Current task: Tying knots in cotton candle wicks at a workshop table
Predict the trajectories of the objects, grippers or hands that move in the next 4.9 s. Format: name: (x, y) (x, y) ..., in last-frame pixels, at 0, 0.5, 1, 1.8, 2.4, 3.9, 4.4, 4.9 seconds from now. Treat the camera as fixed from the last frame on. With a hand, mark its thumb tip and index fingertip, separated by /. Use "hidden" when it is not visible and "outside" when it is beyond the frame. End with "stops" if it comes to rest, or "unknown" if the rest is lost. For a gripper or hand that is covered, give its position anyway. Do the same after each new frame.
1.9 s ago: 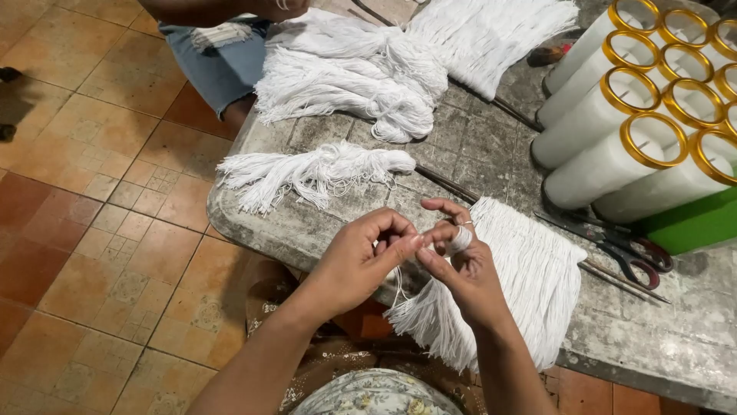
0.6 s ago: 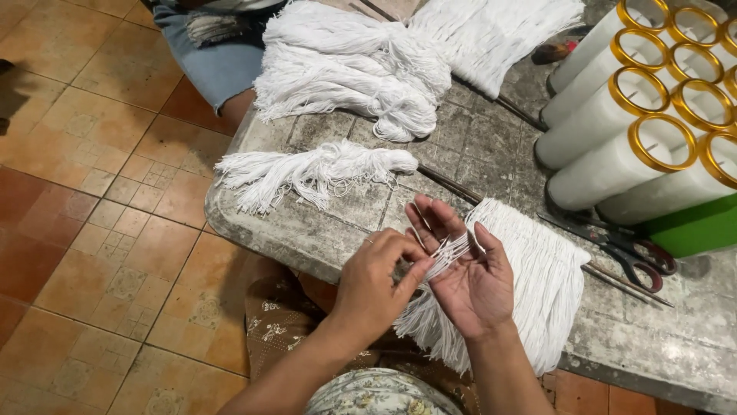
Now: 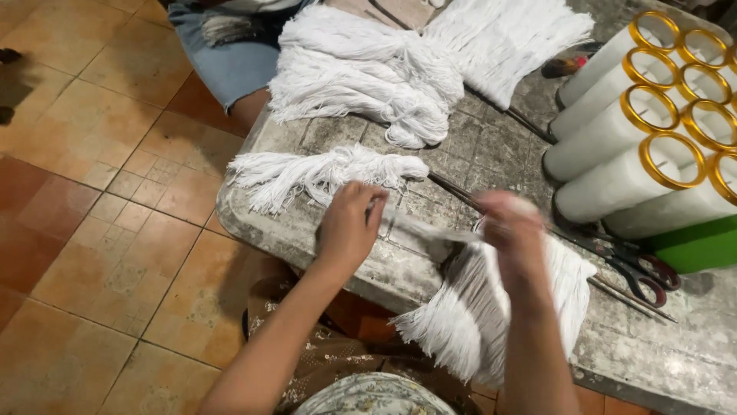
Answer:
bunch of knotted wick loops: (478, 234) (441, 186) (458, 241) (522, 223) (530, 222) (549, 234) (451, 254) (451, 263)
single white wick strand: hidden hidden (408, 226) (460, 245) (445, 220) (419, 254) (396, 262) (415, 253)
left hand: (381, 206)/(381, 200) (377, 194)/(383, 171) (386, 180)/(396, 179) (437, 251)/(454, 259) (384, 220)/(388, 230) (348, 251)/(342, 245) (382, 260)/(371, 255) (409, 262)/(414, 239)
right hand: (499, 202)/(482, 187) (409, 191)/(413, 190) (421, 260)/(428, 262) (492, 224)/(495, 221) (511, 211)/(511, 212) (520, 224)/(526, 219) (404, 271)/(409, 250) (412, 270)/(412, 275)

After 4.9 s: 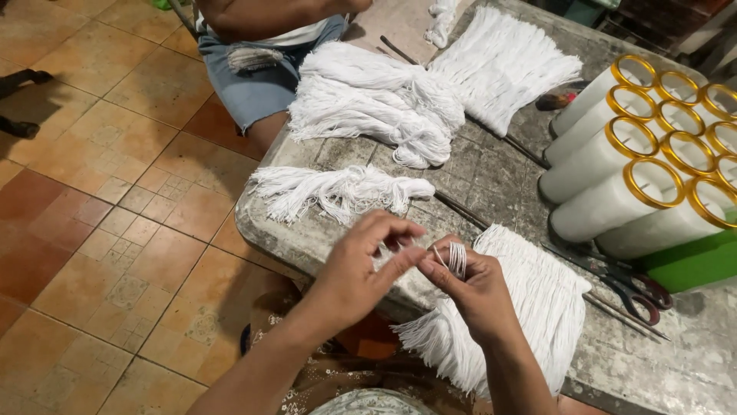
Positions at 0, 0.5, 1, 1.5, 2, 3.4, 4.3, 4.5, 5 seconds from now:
bunch of knotted wick loops: (456, 258) (516, 248) (574, 258) (477, 272) (476, 258) (505, 273) (492, 270) (490, 268) (482, 268)
single white wick strand: (424, 248) (449, 250) (431, 236) (431, 231) (407, 250) (413, 283) (444, 262) (451, 256) (440, 261)
left hand: (420, 252)/(423, 236) (424, 268)/(438, 276) (368, 240)/(360, 237) (417, 244)/(413, 241) (428, 252)/(416, 250) (449, 268)/(455, 258) (440, 260)/(445, 252) (447, 260)/(447, 252) (434, 249)/(432, 247)
right hand: (421, 264)/(420, 269) (479, 239)/(484, 240) (540, 242)/(549, 242) (501, 229)/(473, 241) (416, 264)/(419, 253) (456, 277)/(457, 271) (450, 270)/(449, 269) (454, 266)/(447, 261) (452, 261)/(454, 277)

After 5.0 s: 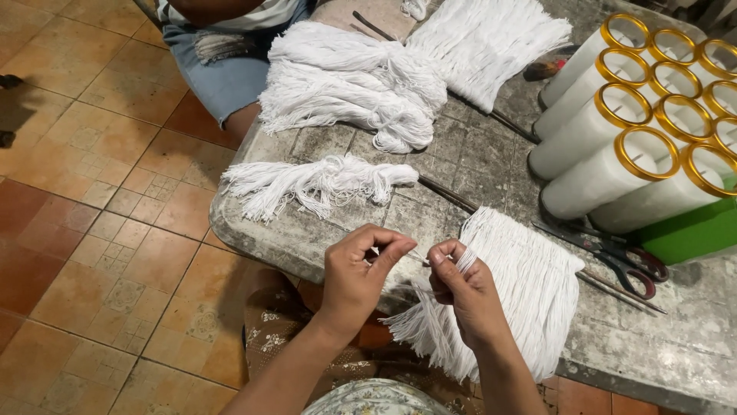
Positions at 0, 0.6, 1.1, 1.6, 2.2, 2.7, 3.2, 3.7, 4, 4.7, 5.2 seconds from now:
bunch of knotted wick loops: (465, 261) (476, 265) (467, 259) (472, 260) (489, 266) (441, 271) (442, 269) (445, 275) (451, 275) (454, 275) (461, 231)
single white wick strand: (419, 257) (416, 251) (422, 248) (425, 256) (434, 251) (436, 258) hidden hidden hidden hidden hidden
left hand: (410, 247)/(409, 243) (401, 242)/(402, 242) (422, 243)/(422, 243) (430, 243)/(425, 252) (425, 250)/(423, 249) (430, 256)/(427, 261) (442, 272)/(436, 254) (422, 260)/(408, 256) (425, 281)/(428, 285) (440, 297)/(434, 317) (356, 189)/(366, 158)
right hand: (434, 255)/(437, 272) (435, 262)/(431, 262) (423, 264)/(422, 263) (421, 266)/(424, 259) (442, 257)/(442, 256) (437, 265)/(406, 244) (472, 250)/(446, 234) (488, 248)/(452, 217) (486, 262)/(468, 220) (486, 248)/(457, 235) (446, 212)/(435, 203)

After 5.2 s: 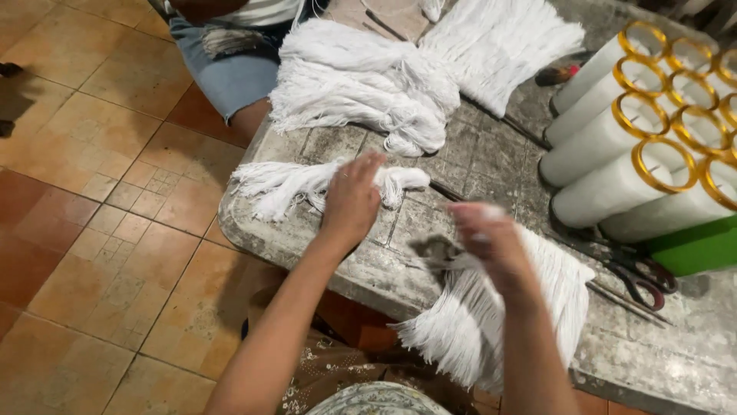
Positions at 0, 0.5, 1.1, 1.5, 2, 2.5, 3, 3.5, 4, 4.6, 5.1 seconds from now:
twisted bundle of white cotton wicks: (320, 184) (323, 187) (324, 187) (334, 192) stops
bunch of knotted wick loops: (478, 236) (432, 210) (511, 257) (606, 331) (508, 288) (583, 276) (415, 265) (443, 273) (442, 276) (573, 257) (545, 292)
single white wick strand: hidden hidden (432, 236) (440, 243) (450, 252) (439, 261) (387, 265) (411, 268) (417, 271) (446, 281) (422, 255)
left hand: (372, 190)/(382, 159) (382, 204)/(388, 180) (390, 208)/(400, 199) (398, 217)/(408, 196) (394, 255)/(417, 241) (349, 256)/(353, 251) (383, 273)/(375, 269) (413, 282)/(410, 268) (411, 269)/(415, 264) (400, 284)/(412, 287) (371, 243)/(377, 234)
right hand: (464, 216)/(452, 206) (396, 229)/(404, 217) (481, 265)/(482, 264) (494, 286)/(491, 290) (545, 243)/(546, 243) (551, 241)/(575, 253) (386, 279)/(390, 274) (410, 283)/(413, 282) (414, 286)/(411, 279) (549, 235)/(545, 243) (597, 261)/(594, 284)

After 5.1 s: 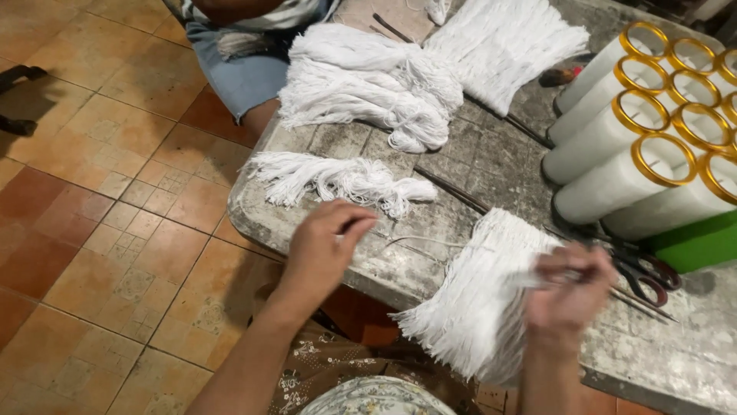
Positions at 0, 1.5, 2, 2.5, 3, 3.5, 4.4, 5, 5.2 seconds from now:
bunch of knotted wick loops: (541, 278) (495, 263) (486, 258) (484, 258) (479, 260) (471, 265) (451, 262) (476, 254) (473, 256)
single white wick strand: (420, 240) (405, 260) (416, 262) (444, 257) (446, 254) (427, 254) (426, 253) hidden hidden
left hand: (371, 226)/(377, 219) (426, 264)/(427, 258) (422, 274)/(426, 272) (437, 262)/(432, 259) (435, 262)/(435, 255) (414, 239)/(411, 248) (420, 257)/(422, 248) (454, 261)/(444, 257) (449, 254)/(432, 232)
right hand: (591, 247)/(588, 269) (443, 273)/(442, 273) (442, 263)/(445, 261) (443, 266)/(447, 262) (445, 262)/(445, 266) (442, 266)/(443, 272) (424, 281)/(413, 278) (528, 235)/(464, 203) (522, 230)/(466, 202)

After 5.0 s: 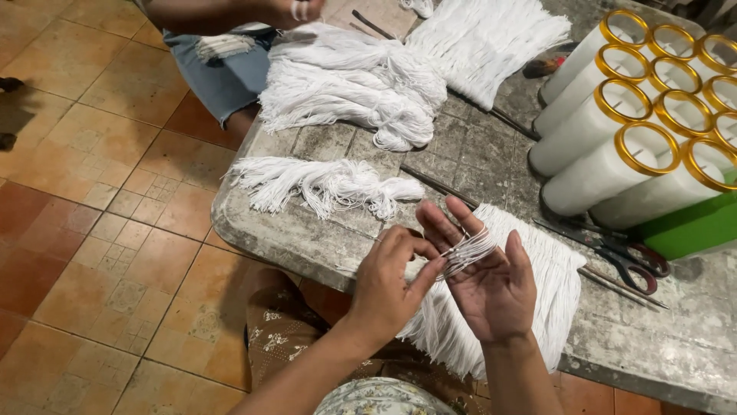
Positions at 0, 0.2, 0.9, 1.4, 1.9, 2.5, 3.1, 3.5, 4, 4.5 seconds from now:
bunch of knotted wick loops: (463, 252) (460, 255) (442, 212) (423, 203) (425, 199) (442, 202) (596, 331) (533, 239) (585, 244) (474, 237)
single white wick strand: hidden hidden hidden hidden hidden (403, 199) (440, 224) (474, 246) (424, 232) (413, 231)
left hand: (442, 260)/(432, 256) (435, 254)/(418, 232) (380, 202)/(379, 195) (371, 204)/(379, 194) (382, 213)/(390, 191) (382, 208)/(391, 201) (385, 186)/(394, 182) (423, 246)/(444, 245) (345, 215)/(352, 213) (391, 228)/(383, 230)
right hand: (513, 233)/(448, 202) (508, 227)/(450, 200) (407, 229)/(411, 217) (392, 214)/(394, 212) (395, 211)/(397, 206) (418, 198)/(419, 197) (563, 360)/(582, 340) (526, 241)/(526, 231) (559, 222)/(562, 216) (441, 233)/(440, 228)

